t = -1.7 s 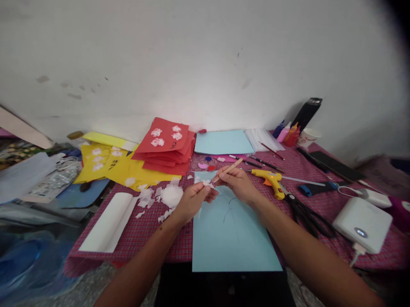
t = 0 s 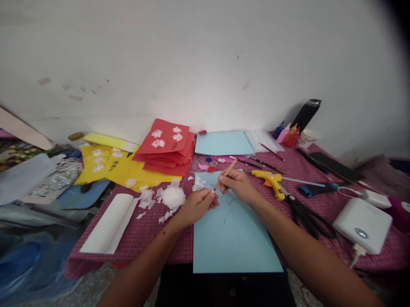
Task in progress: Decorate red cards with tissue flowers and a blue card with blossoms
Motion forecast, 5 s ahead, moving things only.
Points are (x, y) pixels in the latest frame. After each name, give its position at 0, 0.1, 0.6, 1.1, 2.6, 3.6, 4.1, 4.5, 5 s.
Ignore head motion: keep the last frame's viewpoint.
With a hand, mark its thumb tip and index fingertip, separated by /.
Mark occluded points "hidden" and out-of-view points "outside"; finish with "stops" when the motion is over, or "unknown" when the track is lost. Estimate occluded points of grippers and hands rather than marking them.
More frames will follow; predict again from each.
peach-colored pen: (226, 173) (228, 173) (239, 165) (235, 168) (233, 168) (228, 169) (228, 168) (230, 170) (231, 172)
white tissue piece: (213, 190) (214, 190) (204, 183) (196, 179) hidden hidden hidden hidden hidden
white tissue piece: hidden hidden (197, 213) (197, 213) (199, 201) (211, 183) stops
left hand: (215, 194)/(219, 201) (215, 193)/(219, 201) (207, 186)/(210, 191) (198, 183)/(199, 178) (193, 200)/(192, 204) (214, 187)/(212, 184) stops
right hand: (219, 178)/(221, 182) (220, 177)/(222, 181) (233, 164)/(235, 170) (229, 166)/(231, 173) (228, 167)/(229, 173) (222, 170)/(222, 175) (223, 170)/(222, 174) (221, 172)/(221, 178) (219, 175)/(219, 180)

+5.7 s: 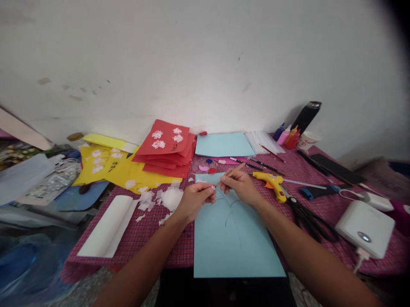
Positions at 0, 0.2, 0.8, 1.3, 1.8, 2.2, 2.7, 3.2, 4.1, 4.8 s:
white tissue piece: (215, 188) (216, 189) (216, 188) (207, 186) (195, 178) hidden hidden hidden hidden hidden
white tissue piece: hidden hidden hidden hidden hidden hidden (176, 202) (202, 184) (209, 182) (211, 184)
left hand: (216, 189)/(215, 188) (216, 190)/(215, 188) (216, 190)/(215, 186) (209, 187)/(207, 182) (192, 177)/(196, 175) (174, 202)/(178, 201) (174, 202)/(176, 205) (201, 181)/(197, 181) (209, 183)/(202, 178) (214, 185)/(208, 180)
right hand: (221, 177)/(223, 183) (222, 177)/(221, 179) (219, 175)/(222, 182) (230, 166)/(231, 175) (229, 167)/(231, 175) (226, 169)/(228, 177) (225, 170)/(228, 178) (228, 171)/(228, 173) (222, 174)/(223, 176) (221, 177)/(221, 178)

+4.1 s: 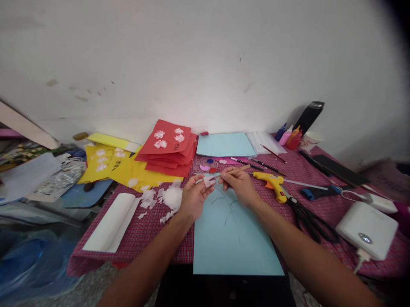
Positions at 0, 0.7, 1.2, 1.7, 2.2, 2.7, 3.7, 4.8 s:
peach-colored pen: (231, 173) (231, 174) (230, 174) (228, 172) (228, 173) (238, 165) (231, 171) (230, 174)
white tissue piece: (209, 181) (211, 183) (215, 187) (216, 188) (218, 190) (208, 183) hidden hidden
left hand: (209, 182)/(203, 177) (214, 184)/(209, 179) (218, 187)/(214, 181) (219, 189)/(216, 182) (221, 194)/(218, 183) (206, 184)/(204, 174) (180, 212)/(186, 206) (214, 188)/(212, 185)
right hand: (222, 173)/(223, 176) (220, 176)/(221, 177) (220, 177)/(220, 182) (219, 179)/(221, 182) (219, 180)/(220, 184) (232, 166)/(232, 173) (225, 171)/(228, 179) (222, 174)/(223, 178)

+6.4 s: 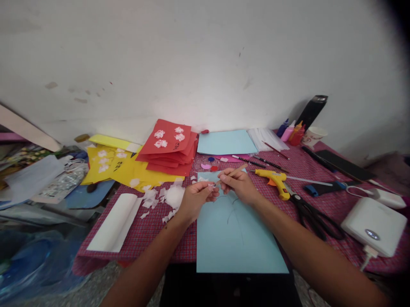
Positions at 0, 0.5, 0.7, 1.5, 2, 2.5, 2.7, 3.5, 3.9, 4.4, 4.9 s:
peach-colored pen: (231, 173) (232, 174) (231, 173) (229, 172) (239, 164) (235, 167) (233, 168) (233, 169) (233, 169) (235, 166) (232, 167)
white tissue piece: (216, 187) (216, 186) (216, 187) (217, 189) (199, 177) hidden hidden hidden hidden hidden hidden
white tissue piece: hidden hidden hidden hidden hidden hidden hidden (181, 200) (178, 188) (208, 178) (211, 181)
left hand: (215, 186)/(215, 185) (215, 186)/(216, 187) (216, 187)/(218, 188) (218, 190)/(217, 191) (198, 175)/(199, 174) (187, 179)/(191, 175) (178, 194)/(180, 195) (179, 203)/(181, 207) (175, 188)/(177, 190) (208, 177)/(204, 177) (213, 181)/(211, 177)
right hand: (221, 177)/(221, 180) (222, 179)/(221, 181) (222, 180)/(221, 181) (221, 177)/(220, 182) (233, 164)/(233, 170) (229, 167)/(229, 173) (227, 169)/(227, 174) (227, 170)/(227, 175) (227, 169)/(226, 174) (229, 168)/(226, 172) (226, 170)/(224, 171)

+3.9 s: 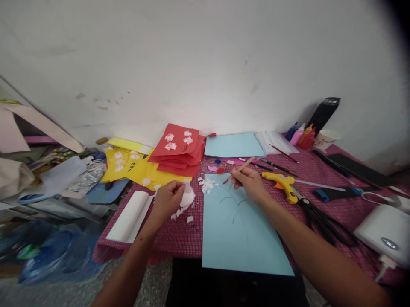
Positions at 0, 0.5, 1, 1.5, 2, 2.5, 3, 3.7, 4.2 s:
white tissue piece: (186, 187) (214, 178) (217, 182) (218, 183) (221, 185) (223, 187) stops
left hand: (183, 187)/(185, 189) (214, 177)/(211, 177) (219, 181)/(217, 178) (219, 185)/(218, 176) (221, 186)/(220, 178) (223, 189)/(222, 179) stops
right hand: (232, 171)/(232, 176) (234, 170)/(231, 173) (232, 171)/(230, 173) (231, 171)/(230, 173) (229, 174)/(228, 177) (227, 176)/(230, 182) (227, 181)/(227, 182) (225, 181)/(228, 186) (226, 179)/(229, 185)

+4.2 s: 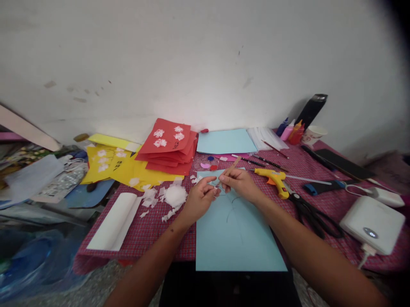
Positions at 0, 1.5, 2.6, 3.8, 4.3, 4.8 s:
white tissue piece: (218, 187) (217, 188) (206, 181) hidden hidden hidden
small white tissue scrap: hidden hidden (183, 221) (183, 221) (183, 214) (191, 187)
left hand: (217, 190)/(217, 180) (219, 191)/(216, 178) (205, 186)/(205, 174) (182, 221)/(179, 224) (178, 213)/(180, 218) (187, 187)/(188, 191)
right hand: (220, 177)/(222, 183) (219, 181)/(217, 183) (224, 169)/(227, 179) (222, 170)/(225, 179) stops

